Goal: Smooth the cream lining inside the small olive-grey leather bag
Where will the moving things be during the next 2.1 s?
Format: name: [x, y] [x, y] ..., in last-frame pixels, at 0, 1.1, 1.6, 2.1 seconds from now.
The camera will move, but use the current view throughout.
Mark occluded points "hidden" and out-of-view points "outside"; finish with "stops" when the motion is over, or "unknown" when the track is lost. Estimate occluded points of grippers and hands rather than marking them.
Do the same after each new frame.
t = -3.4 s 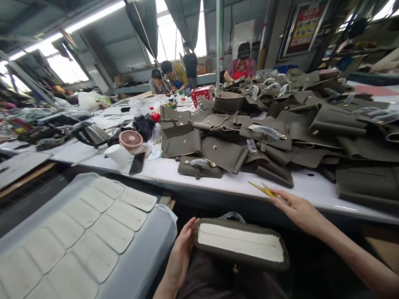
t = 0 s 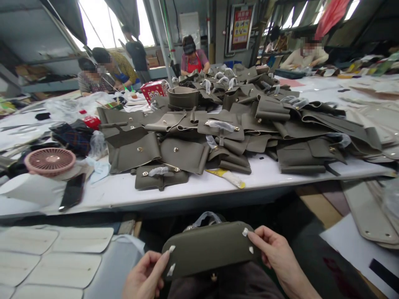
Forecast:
small olive-grey leather bag: [211, 267] [206, 254] stops

